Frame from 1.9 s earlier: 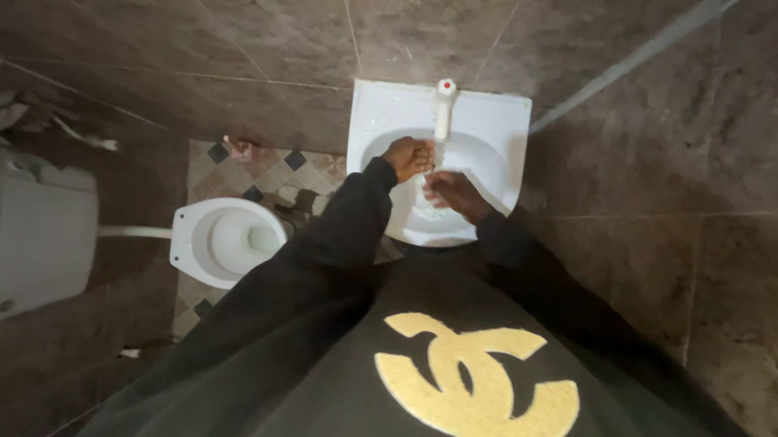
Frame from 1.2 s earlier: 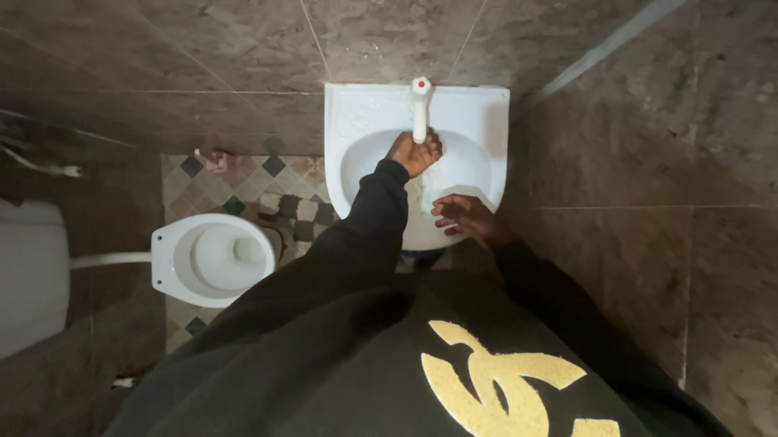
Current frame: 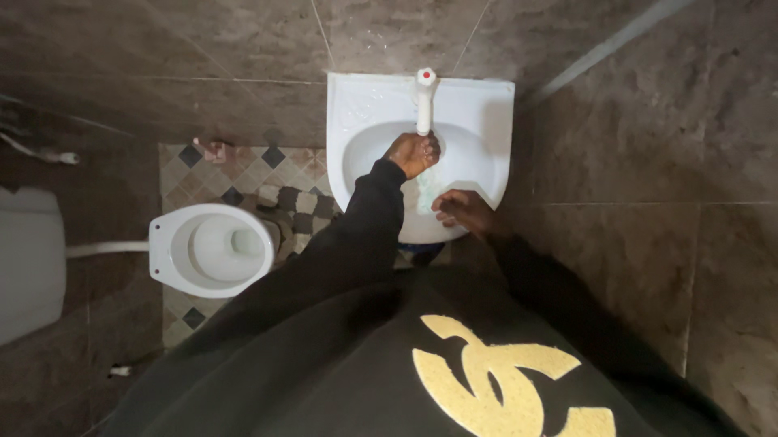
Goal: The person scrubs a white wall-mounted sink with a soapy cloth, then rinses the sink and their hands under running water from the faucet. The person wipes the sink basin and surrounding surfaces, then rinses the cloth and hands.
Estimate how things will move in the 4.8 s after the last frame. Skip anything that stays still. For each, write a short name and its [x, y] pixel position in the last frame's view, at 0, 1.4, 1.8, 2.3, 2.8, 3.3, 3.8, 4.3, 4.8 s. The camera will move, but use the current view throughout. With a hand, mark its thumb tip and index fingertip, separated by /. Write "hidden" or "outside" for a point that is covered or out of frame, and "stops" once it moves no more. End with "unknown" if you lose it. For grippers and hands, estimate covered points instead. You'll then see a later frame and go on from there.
left hand: [427, 136]/[426, 136] [406, 120]/[414, 129] [421, 116]/[422, 116] [416, 120]/[420, 120] [419, 127]/[421, 127] [421, 142]/[420, 150] [447, 165]/[452, 175] [401, 121]/[410, 124] [418, 115]/[418, 121]
right hand: [439, 201]/[436, 206] [423, 194]/[422, 182] [433, 202]/[434, 191] [432, 208]/[433, 198] [435, 214]/[435, 203] [414, 203]/[413, 189] [403, 190]/[383, 172] [419, 197]/[406, 182] [429, 211]/[422, 196]

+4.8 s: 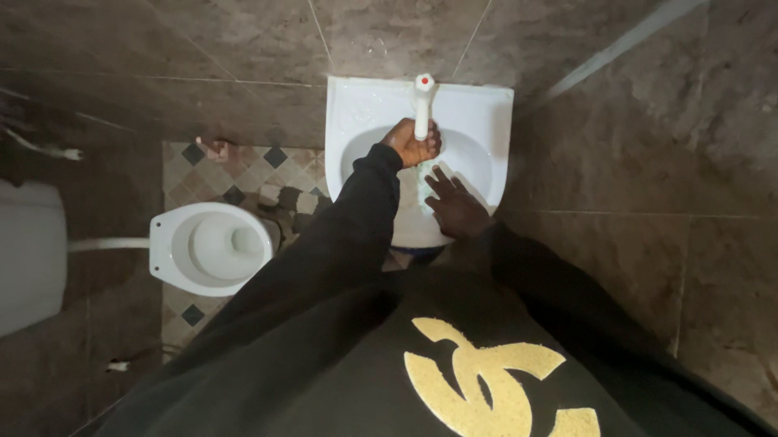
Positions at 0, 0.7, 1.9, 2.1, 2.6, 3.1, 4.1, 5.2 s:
left hand: [429, 121]/[429, 127] [432, 123]/[430, 129] [463, 167]/[461, 180] [466, 185]/[464, 185] [408, 167]/[409, 149] [396, 195]/[389, 184] [420, 168]/[429, 164] [391, 192]/[394, 194]
right hand: [437, 218]/[429, 203] [431, 216]/[413, 195] [399, 189]/[387, 174] [401, 190]/[390, 170] [420, 193]/[398, 178] [428, 129]/[418, 129] [406, 144]/[413, 165] [418, 198]/[420, 191]

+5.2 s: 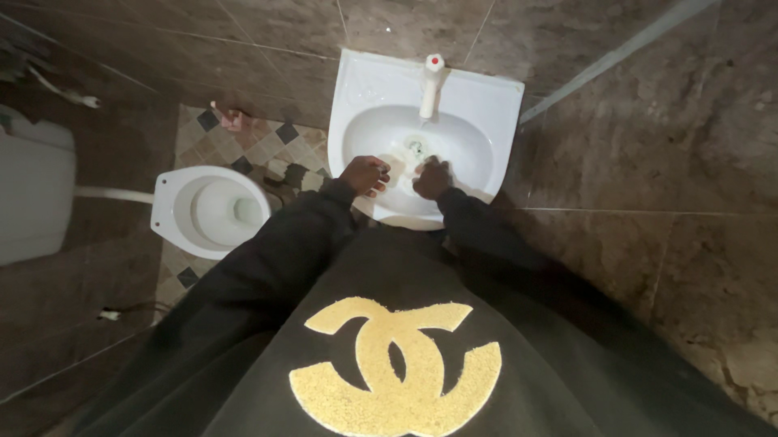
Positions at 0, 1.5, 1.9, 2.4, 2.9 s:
left hand: [385, 168]/[388, 171] [419, 113]/[417, 108] [419, 113]/[420, 103] [419, 115]/[407, 112] [420, 114]/[415, 109]
right hand: [413, 180]/[417, 174] [427, 123]/[430, 109] [436, 110]/[434, 107] [436, 103]/[435, 102] [424, 118]/[424, 110]

